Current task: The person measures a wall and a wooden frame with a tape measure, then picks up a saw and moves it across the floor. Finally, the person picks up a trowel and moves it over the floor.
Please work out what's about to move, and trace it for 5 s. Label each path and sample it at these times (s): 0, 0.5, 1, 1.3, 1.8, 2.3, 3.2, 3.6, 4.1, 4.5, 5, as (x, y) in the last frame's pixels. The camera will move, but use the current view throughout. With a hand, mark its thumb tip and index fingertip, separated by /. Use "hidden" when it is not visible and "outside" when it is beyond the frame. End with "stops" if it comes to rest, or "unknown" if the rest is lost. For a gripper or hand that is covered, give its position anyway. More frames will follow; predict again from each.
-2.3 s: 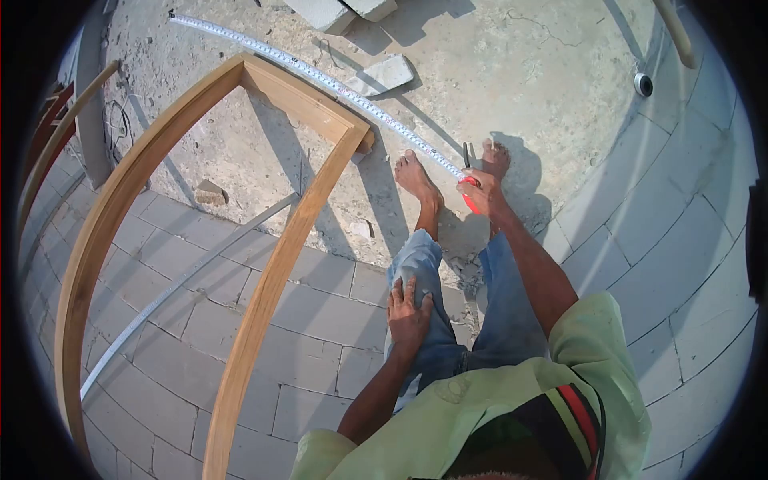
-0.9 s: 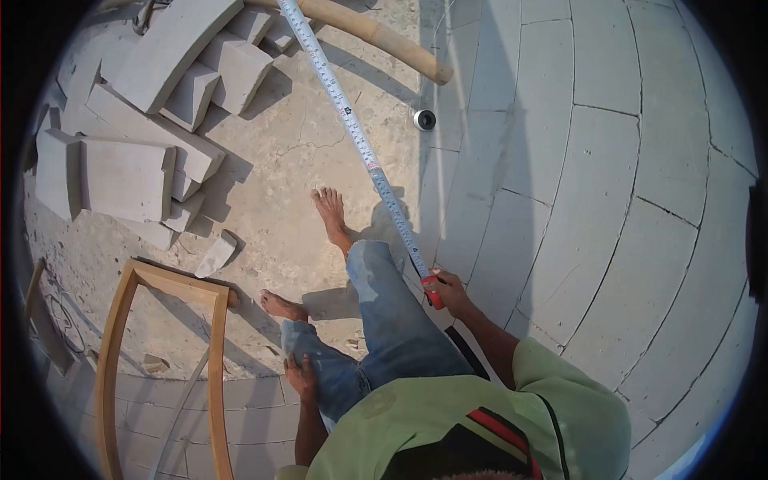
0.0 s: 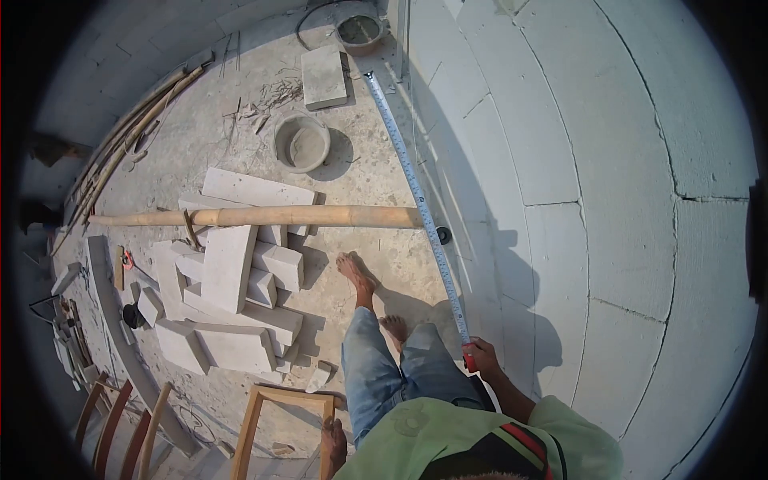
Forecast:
red tape measure: (470, 358) (464, 292) (459, 242) (423, 155) (426, 76) (424, 66) (185, 48) (176, 50) (167, 56) (166, 54) (162, 39)
left hand: (336, 412)/(333, 408) (275, 330)/(273, 328) (244, 294)/(239, 292) (223, 179)/(221, 189) (207, 63)/(204, 74) (218, 45)/(215, 53) outside outside outside outside outside
right hand: (466, 346)/(463, 344) (460, 283)/(457, 281) (454, 226)/(451, 229) (419, 150)/(419, 155) (419, 70)/(423, 77) (419, 61)/(419, 68) (201, 44)/(202, 53) (190, 47)/(189, 53) (179, 55)/(179, 60) (176, 53)/(177, 56) (168, 42)/(170, 45)

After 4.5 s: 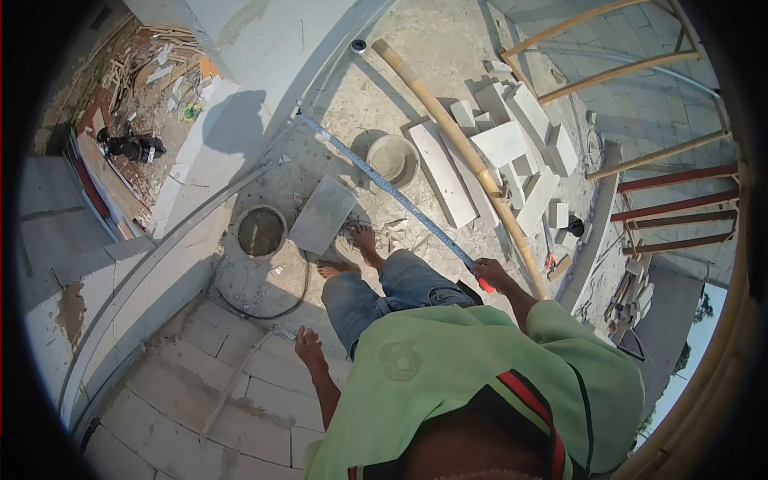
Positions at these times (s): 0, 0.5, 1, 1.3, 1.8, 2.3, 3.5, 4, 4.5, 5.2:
red tape measure: (484, 278) (474, 321) (493, 341) (516, 333) (560, 343) (593, 320) (620, 261) (623, 216) (629, 159) (622, 121)
left hand: (310, 329)/(303, 324) (288, 343)/(282, 339) (317, 376)/(311, 374) (366, 368)/(359, 366) (485, 280)/(475, 273) (553, 225)/(545, 218) (599, 217)/(592, 214) (590, 182)/(585, 179) (611, 130)/(605, 127) (612, 124)/(606, 124)
right hand: (475, 266)/(473, 270) (470, 308)/(467, 307) (497, 328)/(494, 329) (521, 324)/(516, 324) (563, 335)/(559, 336) (597, 313)/(591, 315) (619, 252)/(616, 253) (620, 209)/(619, 209) (628, 155)/(627, 157) (618, 117)/(616, 117)

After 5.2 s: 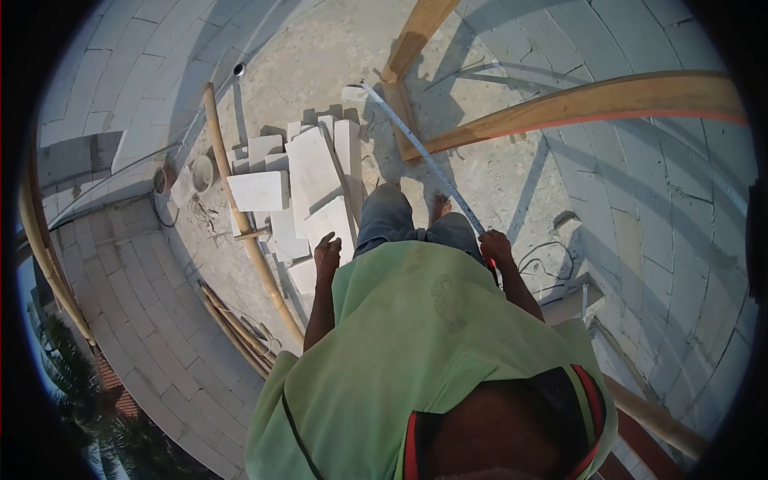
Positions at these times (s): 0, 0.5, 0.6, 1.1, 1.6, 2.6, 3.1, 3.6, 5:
red tape measure: (490, 254) (464, 213) (453, 204) (402, 164) (403, 180) (401, 198) (402, 202) hidden (411, 203)
left hand: (340, 236)/(335, 229) (328, 141)/(327, 138) (328, 124)/(328, 122) (338, 88)/(333, 87) (357, 55)/(343, 55) (380, 74)/(382, 75) (380, 71)/(384, 72) unknown
right hand: (481, 239)/(480, 238) (453, 196)/(459, 197) (443, 187)/(449, 190) (392, 157)/(405, 161) (394, 178)/(404, 173) (395, 196)/(403, 193) (398, 201)/(404, 198) unknown

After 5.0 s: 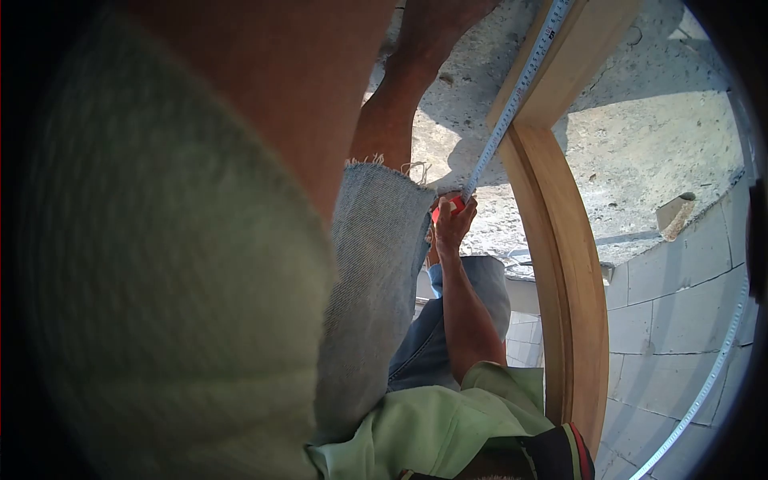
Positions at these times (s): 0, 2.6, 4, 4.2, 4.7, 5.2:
red tape measure: (449, 209) (447, 222) (516, 327) (503, 392) (407, 422) (361, 400)
right hand: (443, 197)/(467, 192) (439, 209)/(461, 201) (486, 309)/(522, 274) (471, 390)/(513, 363) (386, 413)/(389, 402) (351, 392)/(346, 384)

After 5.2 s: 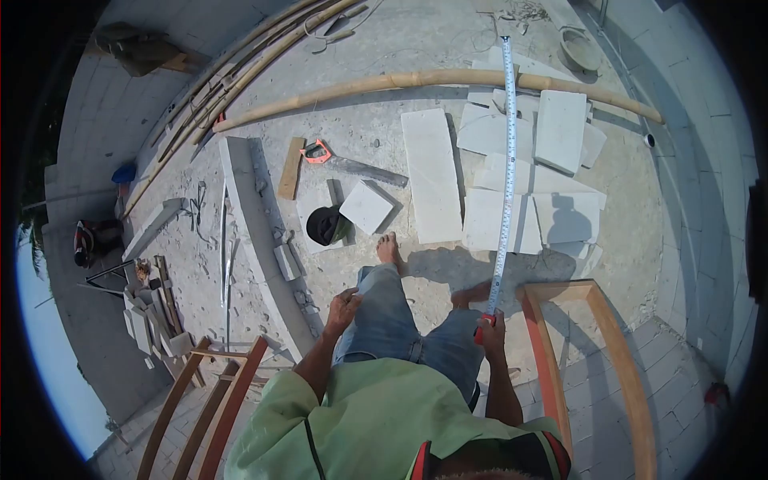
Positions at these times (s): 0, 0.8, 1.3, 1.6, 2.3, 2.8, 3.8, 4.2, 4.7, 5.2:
red tape measure: (486, 328) (378, 220) (348, 56) (335, 40) (278, 5) (223, 3) outside outside (192, 75) (227, 140)
left hand: (359, 294)/(358, 288) (199, 170)/(222, 164) (201, 56)/(223, 57) (188, 18)/(209, 19) outside (179, 24)/(193, 30) (221, 164)/(233, 164) (242, 147)/(253, 147) (230, 89)/(242, 89) (220, 80)/(226, 89)
right hand: (481, 318)/(488, 309) (358, 222)/(365, 200) (332, 52)/(338, 52) (324, 35)/(333, 37) outside (211, 2)/outside outside outside (185, 88)/(189, 85) (224, 142)/(221, 145)

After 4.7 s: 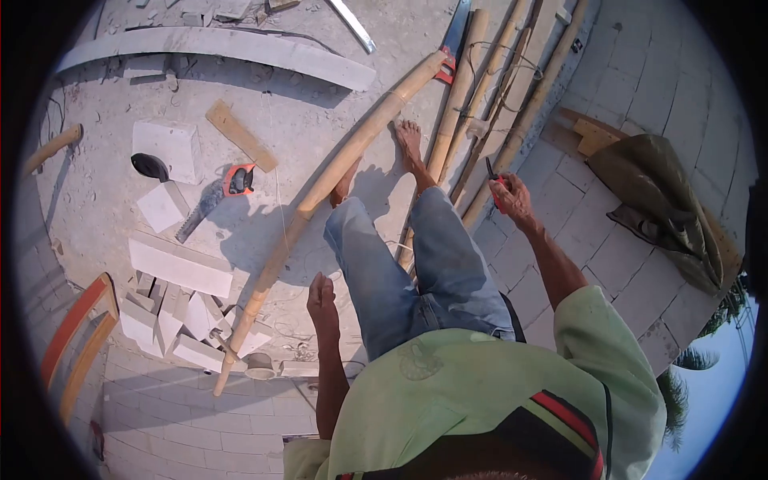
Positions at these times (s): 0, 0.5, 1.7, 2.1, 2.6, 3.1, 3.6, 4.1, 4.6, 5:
red tape measure: (502, 192) (392, 65) (391, 74) (391, 74) (391, 74) (391, 74) hidden hidden hidden hidden
pointed hand saw with red handle: (454, 42) (454, 42) (484, 31) (536, 51) (517, 150) (223, 355) (200, 328) (112, 308) (119, 288) (89, 337)
left hand: (326, 278)/(320, 270) (401, 233)/(378, 222) (398, 223)/(376, 212) (401, 251)/(379, 248) (385, 348)/(372, 344) (312, 399)/(309, 392) (278, 411)/(277, 402) (180, 422)/(179, 413) (179, 404)/(179, 396) (212, 390)/(215, 385)
right hand: (494, 180)/(499, 173) (385, 67)/(394, 55) (479, 62)/(481, 62) (562, 81)/(552, 68) (568, 197)/(562, 177) (273, 455)/(272, 450) (196, 375)/(196, 366) (112, 351)/(110, 349) (104, 339)/(109, 325) (88, 381)/(89, 376)

